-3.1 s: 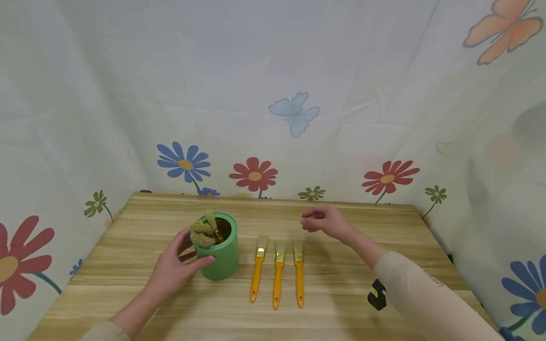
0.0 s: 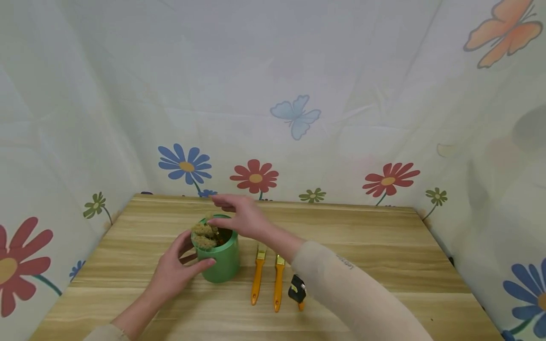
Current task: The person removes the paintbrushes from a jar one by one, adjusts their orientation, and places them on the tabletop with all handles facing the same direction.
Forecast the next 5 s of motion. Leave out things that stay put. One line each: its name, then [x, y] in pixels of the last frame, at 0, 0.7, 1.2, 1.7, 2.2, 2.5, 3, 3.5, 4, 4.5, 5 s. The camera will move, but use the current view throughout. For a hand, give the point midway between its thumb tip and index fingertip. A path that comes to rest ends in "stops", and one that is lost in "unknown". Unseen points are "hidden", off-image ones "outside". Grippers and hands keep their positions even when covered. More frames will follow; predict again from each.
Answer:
narrow paintbrush with orange handle: [217, 233] [218, 232] [220, 233] [223, 228] [229, 213] [235, 205] [261, 201] [284, 216] [299, 237] [311, 256] [318, 269]
right hand: [206, 210] [205, 212] [208, 211] [216, 205] [228, 184] [241, 174] [265, 167] [285, 184] [297, 203] [308, 217] [314, 229]

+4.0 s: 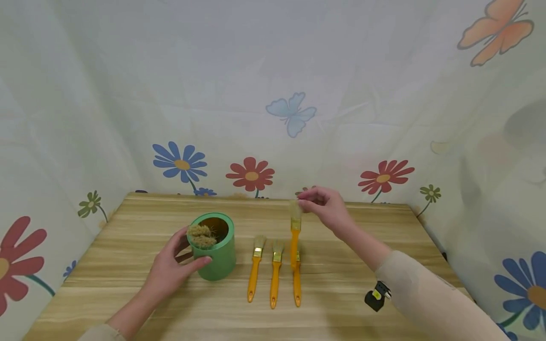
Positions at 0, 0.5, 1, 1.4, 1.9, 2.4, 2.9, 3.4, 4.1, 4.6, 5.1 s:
narrow paintbrush with orange handle: [295, 234] [308, 252] [315, 265] [316, 268] [313, 269] [317, 273] stops
right hand: [293, 200] [304, 215] [311, 226] [310, 232] [307, 235] [312, 234] [310, 223] [291, 210] [256, 212] [231, 226] [215, 237]

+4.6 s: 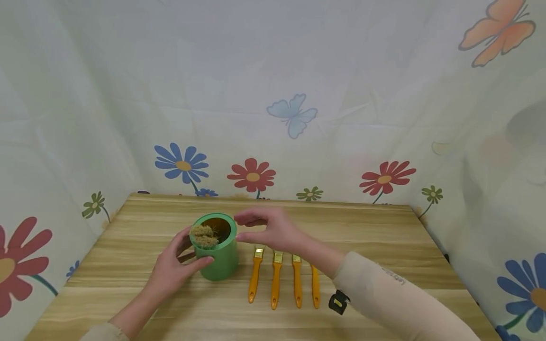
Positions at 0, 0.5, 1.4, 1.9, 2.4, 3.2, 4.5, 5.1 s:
wide paintbrush with orange handle: [206, 241] [206, 241] [206, 241] [208, 241] [209, 241] [211, 236] [236, 205] [262, 208]
right hand: [232, 227] [216, 238] [202, 236] [202, 237] [208, 238] [207, 226] [244, 172] [268, 173]

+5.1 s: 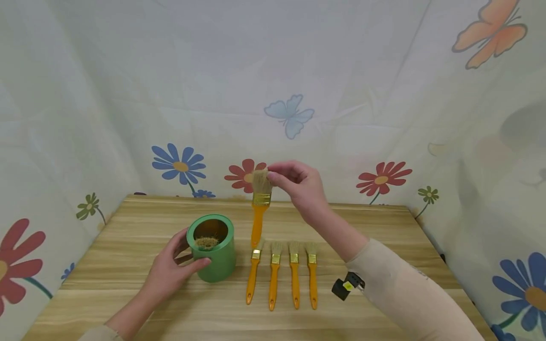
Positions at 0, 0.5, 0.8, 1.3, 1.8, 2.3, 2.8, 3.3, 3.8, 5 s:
wide paintbrush with orange handle: [259, 208] [280, 221] [295, 233] [314, 251] [326, 261] [331, 265] [330, 269] [331, 272] [329, 247] [329, 247]
right hand: [265, 173] [283, 185] [295, 196] [313, 211] [322, 220] [325, 225] [323, 232] [324, 236] [328, 236] [277, 216]

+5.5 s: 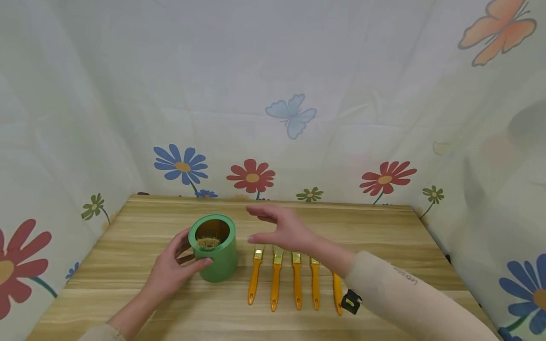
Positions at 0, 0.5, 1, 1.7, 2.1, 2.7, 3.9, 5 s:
wide paintbrush with orange handle: [208, 242] [208, 242] [208, 242] [205, 243] [207, 238] [213, 232] [260, 200] [317, 223]
right hand: [243, 223] [221, 230] [208, 235] [205, 242] [205, 233] [211, 216] [269, 173] [319, 196]

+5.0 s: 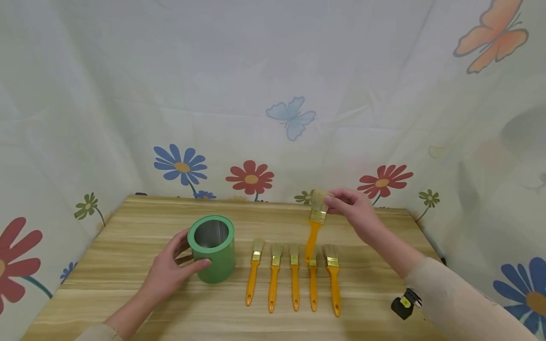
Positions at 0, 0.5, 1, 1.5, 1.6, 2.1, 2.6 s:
wide paintbrush with orange handle: [316, 224] [333, 237] [347, 250] [354, 265] [355, 267] [355, 274] [354, 277]
right hand: [318, 197] [334, 206] [344, 217] [347, 231] [347, 233] [344, 240] [344, 243]

